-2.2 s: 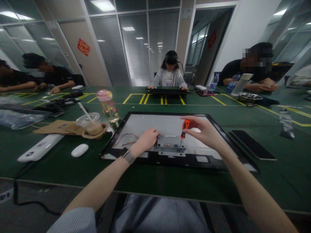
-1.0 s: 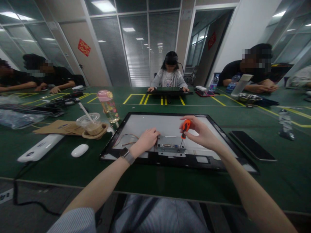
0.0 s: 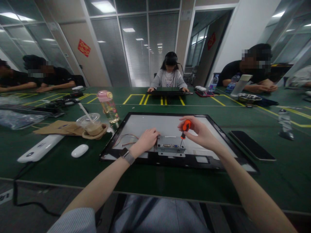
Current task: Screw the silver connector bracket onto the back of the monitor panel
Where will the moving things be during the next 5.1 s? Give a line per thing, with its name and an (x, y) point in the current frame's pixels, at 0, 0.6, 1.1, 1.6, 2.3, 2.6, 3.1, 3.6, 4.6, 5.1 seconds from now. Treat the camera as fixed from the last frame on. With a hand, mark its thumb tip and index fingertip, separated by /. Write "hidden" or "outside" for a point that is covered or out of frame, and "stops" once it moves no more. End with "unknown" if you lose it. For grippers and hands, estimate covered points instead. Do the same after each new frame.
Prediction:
orange and black screwdriver: (184, 133) (184, 133) (183, 133) (184, 133) (184, 132) (184, 131) (176, 132) (173, 134) (170, 135) (170, 137)
right hand: (182, 132)/(179, 121) (181, 132)/(181, 122) (181, 134)/(179, 123) (181, 133)/(177, 120) (182, 135)/(177, 122) (182, 133)/(181, 121) (177, 128)/(180, 119) (171, 133)/(173, 122) (177, 127)/(171, 128) (175, 131)/(171, 131)

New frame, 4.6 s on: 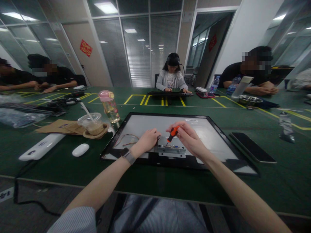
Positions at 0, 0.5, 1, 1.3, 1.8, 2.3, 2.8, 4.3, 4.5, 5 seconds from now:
right hand: (178, 128)/(173, 129) (176, 132)/(172, 132) (176, 134)/(173, 134) (176, 132)/(171, 133) (175, 135)/(172, 136) (174, 134)/(173, 131) (172, 136)/(171, 126) (173, 137)/(172, 125) stops

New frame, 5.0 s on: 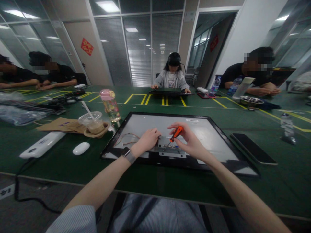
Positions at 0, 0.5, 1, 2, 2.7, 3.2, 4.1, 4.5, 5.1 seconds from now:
orange and black screwdriver: (174, 137) (174, 136) (175, 136) (175, 135) (176, 135) (180, 132) (197, 136) hidden hidden
silver connector bracket: (173, 147) (173, 147) (173, 147) (173, 147) (173, 147) (173, 147) (173, 147) (173, 146) (173, 138)
left hand: (158, 137)/(160, 137) (158, 137)/(160, 137) (158, 137)/(160, 137) (157, 137)/(161, 137) (158, 137)/(161, 136) (157, 137)/(161, 136) (161, 138)/(159, 138) (161, 151)/(162, 138) (161, 142)/(163, 132)
right hand: (173, 139)/(172, 127) (174, 139)/(172, 126) (174, 139)/(173, 124) (175, 136)/(174, 122) (177, 137)/(175, 124) (182, 130)/(181, 119) (187, 140)/(183, 131) (183, 153)/(179, 141) (181, 143)/(177, 132)

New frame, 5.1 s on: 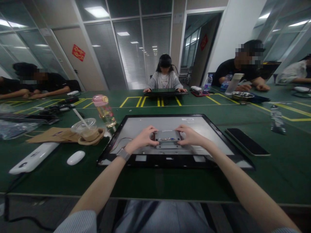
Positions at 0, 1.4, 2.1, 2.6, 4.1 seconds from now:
orange and black screwdriver: hidden hidden (196, 136) (196, 136) (165, 129)
silver connector bracket: (168, 139) (169, 146) stops
left hand: (159, 144)/(160, 134) (158, 151)/(160, 138) (160, 151)/(161, 139) (163, 151)/(167, 144) (167, 125)/(163, 114)
right hand: (178, 143)/(173, 132) (182, 151)/(178, 140) (179, 152)/(176, 142) (177, 151)/(174, 140) (167, 130)/(164, 136)

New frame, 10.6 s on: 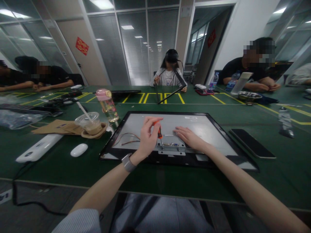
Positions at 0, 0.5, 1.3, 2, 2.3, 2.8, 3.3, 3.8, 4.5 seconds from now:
left hand: (159, 122)/(163, 120) (158, 122)/(165, 122) (162, 122)/(165, 121) (165, 124)/(164, 128) (163, 123)/(166, 123) (162, 124)/(163, 120) (164, 124)/(163, 121) (160, 122)/(162, 122) (161, 122)/(160, 121)

